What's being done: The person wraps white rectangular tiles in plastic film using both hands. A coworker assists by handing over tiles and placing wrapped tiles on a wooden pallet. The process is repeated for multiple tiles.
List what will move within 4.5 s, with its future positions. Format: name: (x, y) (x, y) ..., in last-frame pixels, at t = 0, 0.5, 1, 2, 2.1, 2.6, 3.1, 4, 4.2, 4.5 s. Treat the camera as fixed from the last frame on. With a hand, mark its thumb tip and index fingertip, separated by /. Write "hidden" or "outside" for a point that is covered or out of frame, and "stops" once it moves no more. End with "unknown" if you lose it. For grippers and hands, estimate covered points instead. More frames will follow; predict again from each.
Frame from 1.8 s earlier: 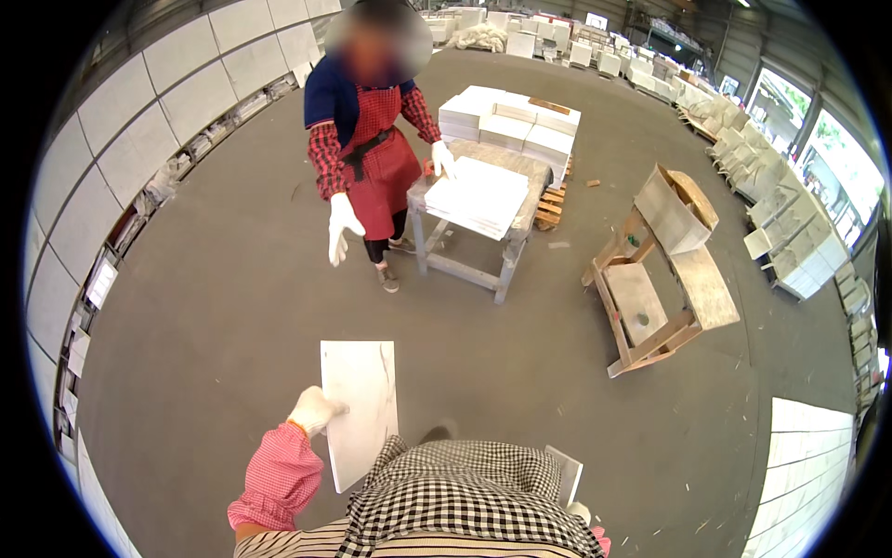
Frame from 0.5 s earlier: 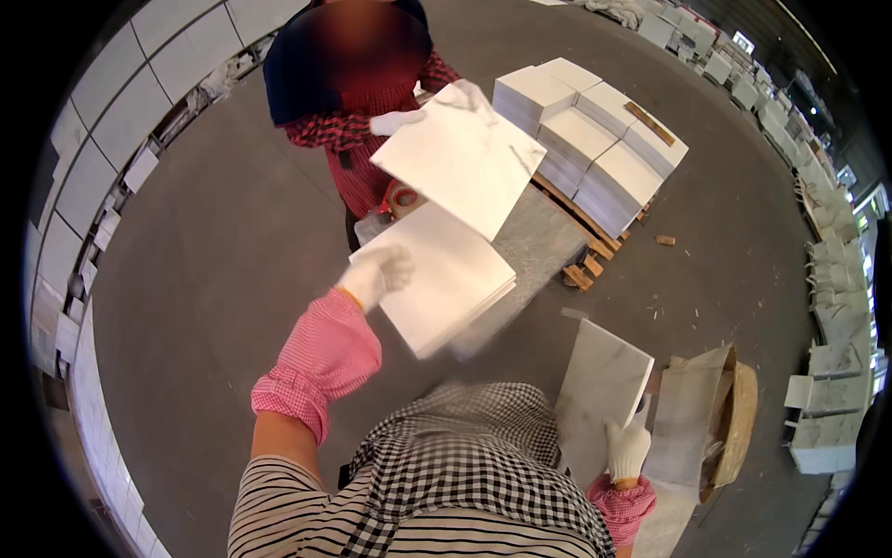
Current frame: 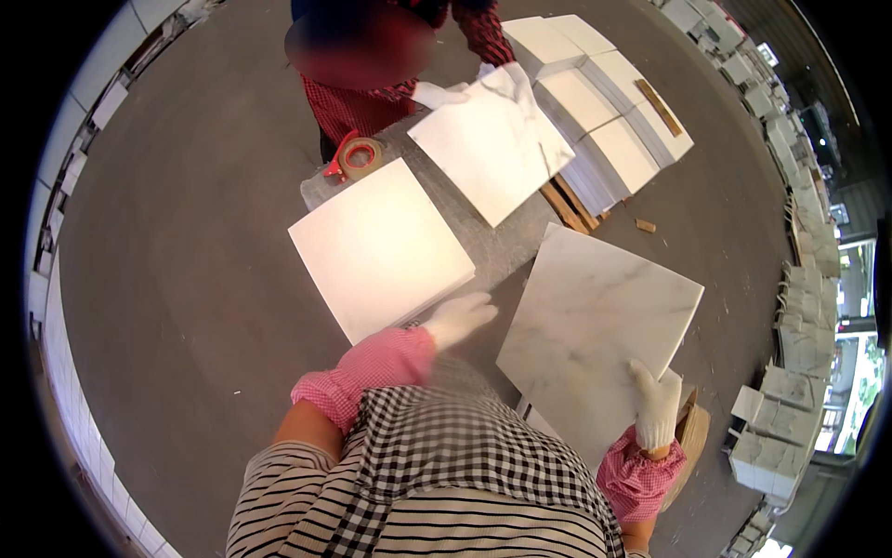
white marble tile with faint grey veins: (592, 335) (496, 276) (373, 257) (430, 68) stops
clear plastic film sheet: hidden hidden hidden hidden hidden hidden (645, 441) (661, 449) (657, 415) (659, 415)
left hand: (490, 311)/(485, 296) (426, 277)/(427, 287) (315, 300)/(329, 320) (313, 295)/(294, 301) (324, 275)/(300, 274) (595, 334)/(601, 312) (606, 393)/(606, 389) (644, 452)/(654, 424) (656, 406)/(652, 402) (657, 396)/(651, 394)
right hand: (634, 361)/(629, 362) (570, 266)/(560, 269) (416, 227)/(425, 226) (457, 340)/(458, 338) (468, 336)/(466, 333) (654, 430)/(652, 414) (633, 474)/(632, 488) (616, 443)/(617, 444) (609, 447)/(611, 444) (677, 438)/(677, 431)

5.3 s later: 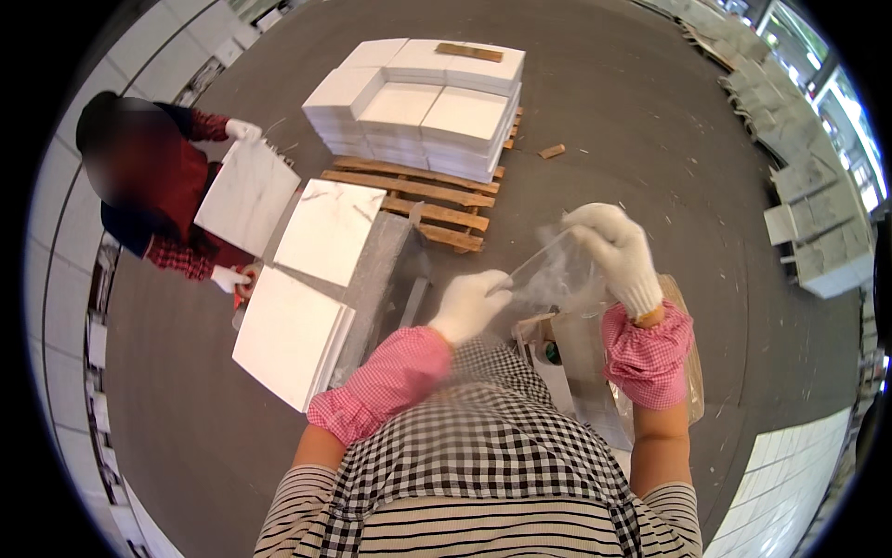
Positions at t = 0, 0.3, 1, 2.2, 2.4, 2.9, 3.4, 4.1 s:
clear plastic film sheet: (557, 272) (507, 230) (365, 165) (339, 233) (343, 241) (342, 234) (334, 234) (342, 246)
left hand: (508, 291)/(508, 283) (438, 247)/(442, 244) (321, 202)/(325, 201) (286, 261)/(285, 258) (289, 266)/(287, 263) (308, 252)/(283, 254) (320, 241)/(314, 238) (320, 237)/(305, 242)
right hand: (576, 233)/(570, 223) (559, 201)/(554, 192) (402, 206)/(399, 202) (344, 283)/(343, 284) (347, 287)/(347, 287) (352, 289)/(350, 286) (345, 289)/(340, 285) (306, 227)/(299, 223)

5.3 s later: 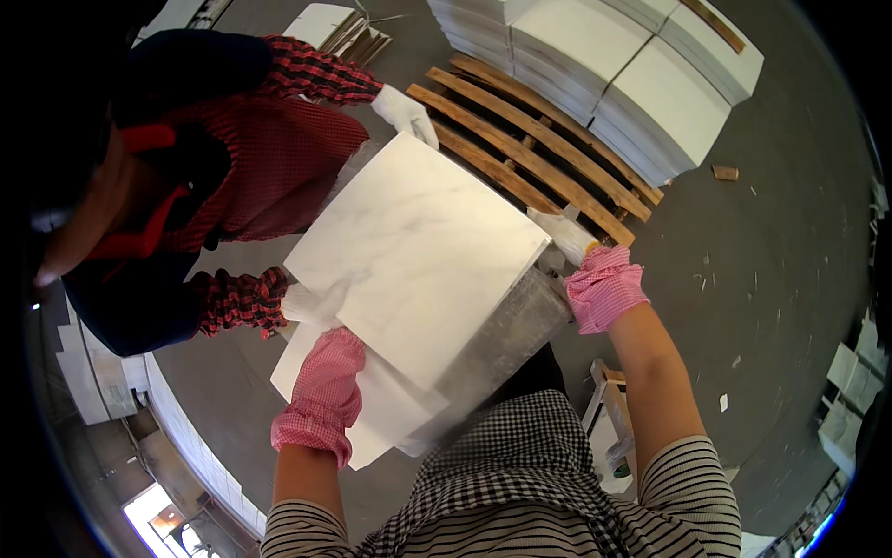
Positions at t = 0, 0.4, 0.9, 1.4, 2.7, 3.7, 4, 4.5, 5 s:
white marble tile with faint grey veins: (415, 258) (426, 263) (441, 263) (441, 263) (441, 263) hidden hidden hidden hidden
clear plastic film sheet: hidden hidden hidden hidden (663, 537) outside outside outside (649, 542)
left hand: (386, 286)/(382, 269) (399, 339)/(396, 323) (466, 335)/(453, 301) (454, 324)/(440, 286) (587, 498)/(595, 470) outside outside (670, 526)/(651, 524) (675, 510)/(675, 499)
right hand: (534, 209)/(527, 228) (539, 214)/(523, 227) (587, 247)/(572, 246) (586, 477)/(588, 458) (662, 547)/(663, 538) outside outside outside (620, 534)/(624, 526)

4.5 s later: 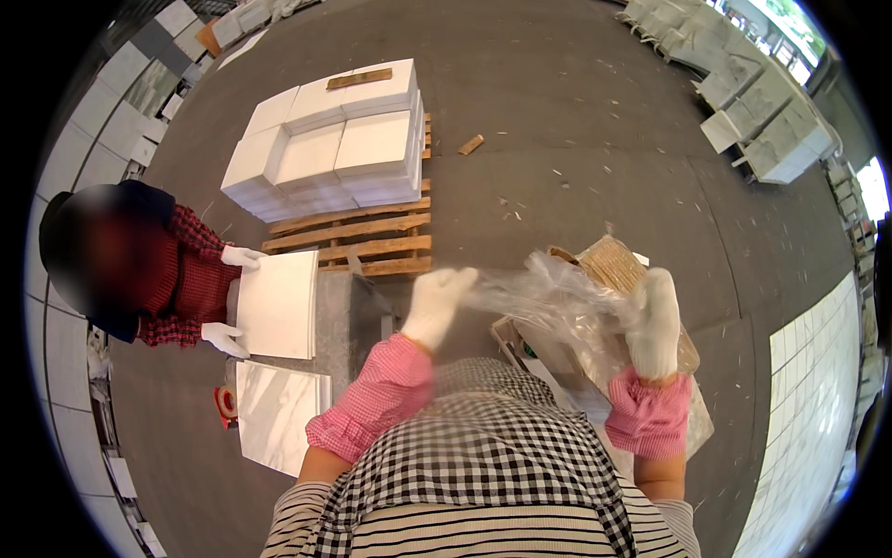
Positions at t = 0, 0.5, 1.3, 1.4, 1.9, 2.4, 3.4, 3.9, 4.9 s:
clear plastic film sheet: (555, 300) (469, 296) (417, 248) (387, 250) (316, 225) (285, 237) (286, 210) (268, 267) (279, 303)
left hand: (470, 274)/(466, 294) (364, 233)/(375, 237) (326, 230)/(339, 239) (313, 235)/(325, 243) (273, 246)/(284, 246) (238, 248)/(247, 249) (255, 253)/(258, 249) (250, 314)/(250, 311) (255, 351)/(256, 344)
right hand: (630, 289)/(624, 290) (604, 388)/(604, 381) (435, 332)/(399, 300) (395, 302)/(369, 283) (347, 245)/(323, 215) (321, 246)/(304, 213) (301, 254)/(296, 252) (296, 298)/(293, 298) (308, 342)/(300, 344)

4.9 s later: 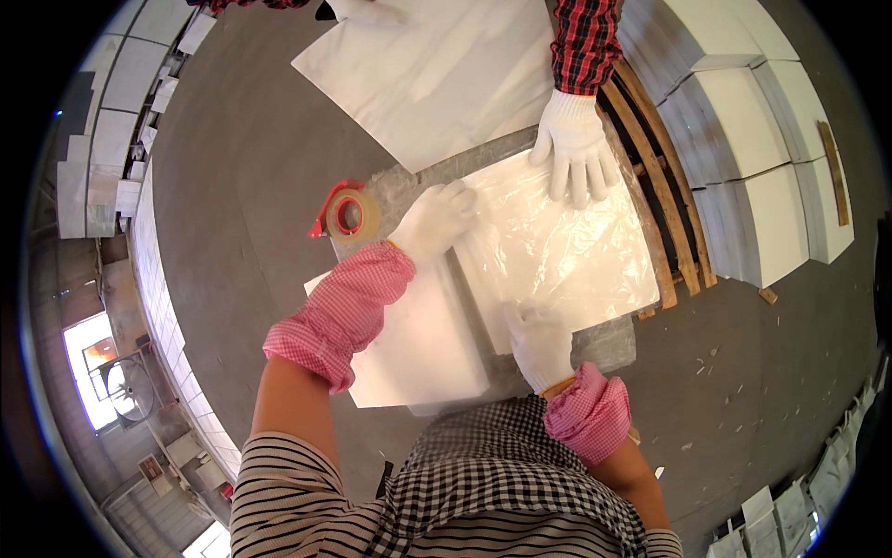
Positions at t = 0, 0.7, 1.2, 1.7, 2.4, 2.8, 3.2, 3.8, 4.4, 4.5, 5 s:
clear plastic film sheet: (557, 251) (553, 247) (552, 245) (588, 244) (588, 244) hidden hidden hidden hidden hidden hidden
left hand: (455, 226)/(466, 219) (490, 228)/(467, 205) (500, 222)/(480, 198) (500, 214)/(464, 191) (474, 250)/(465, 220) (443, 235)/(437, 194) (415, 275)/(390, 272) (529, 484)/(520, 466) (547, 532)/(552, 518) outside/(585, 553) outside
right hand: (518, 325)/(510, 310) (507, 332)/(498, 317) (502, 341)/(502, 327) (506, 256)/(524, 225) (629, 295)/(661, 273) (639, 323)/(663, 306) (631, 475)/(644, 459) outside outside outside outside

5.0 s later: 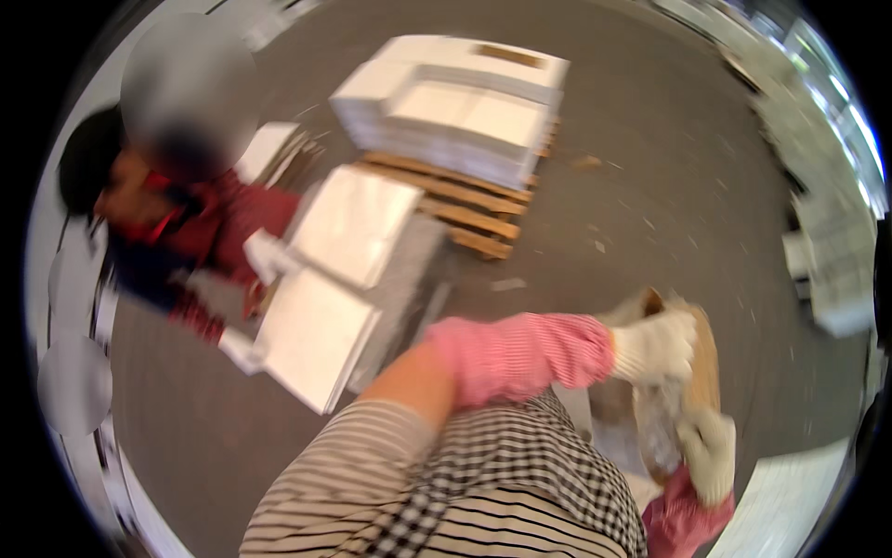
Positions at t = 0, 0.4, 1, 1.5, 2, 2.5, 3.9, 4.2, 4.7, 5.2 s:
clear plastic film sheet: (662, 418) (626, 343) (533, 225) (467, 225) (424, 225) (386, 207) (336, 228) (335, 238) (341, 238) (343, 243)
left hand: (664, 369)/(660, 368) (587, 295)/(576, 296) (474, 269)/(469, 266) (410, 262)/(418, 251) (378, 257)/(382, 255) (360, 230)/(366, 225) (287, 261)/(290, 257) (287, 268)/(288, 266) (292, 269)/(292, 268) (314, 266)/(296, 266)
right hand: (677, 429)/(675, 425) (677, 391)/(668, 385) (614, 280)/(601, 279) (581, 255)/(572, 252) (520, 246)/(515, 246) (471, 238)/(464, 229) (360, 284)/(356, 282) (364, 292)/(357, 290) (360, 299)/(358, 301) (361, 313)/(353, 312)

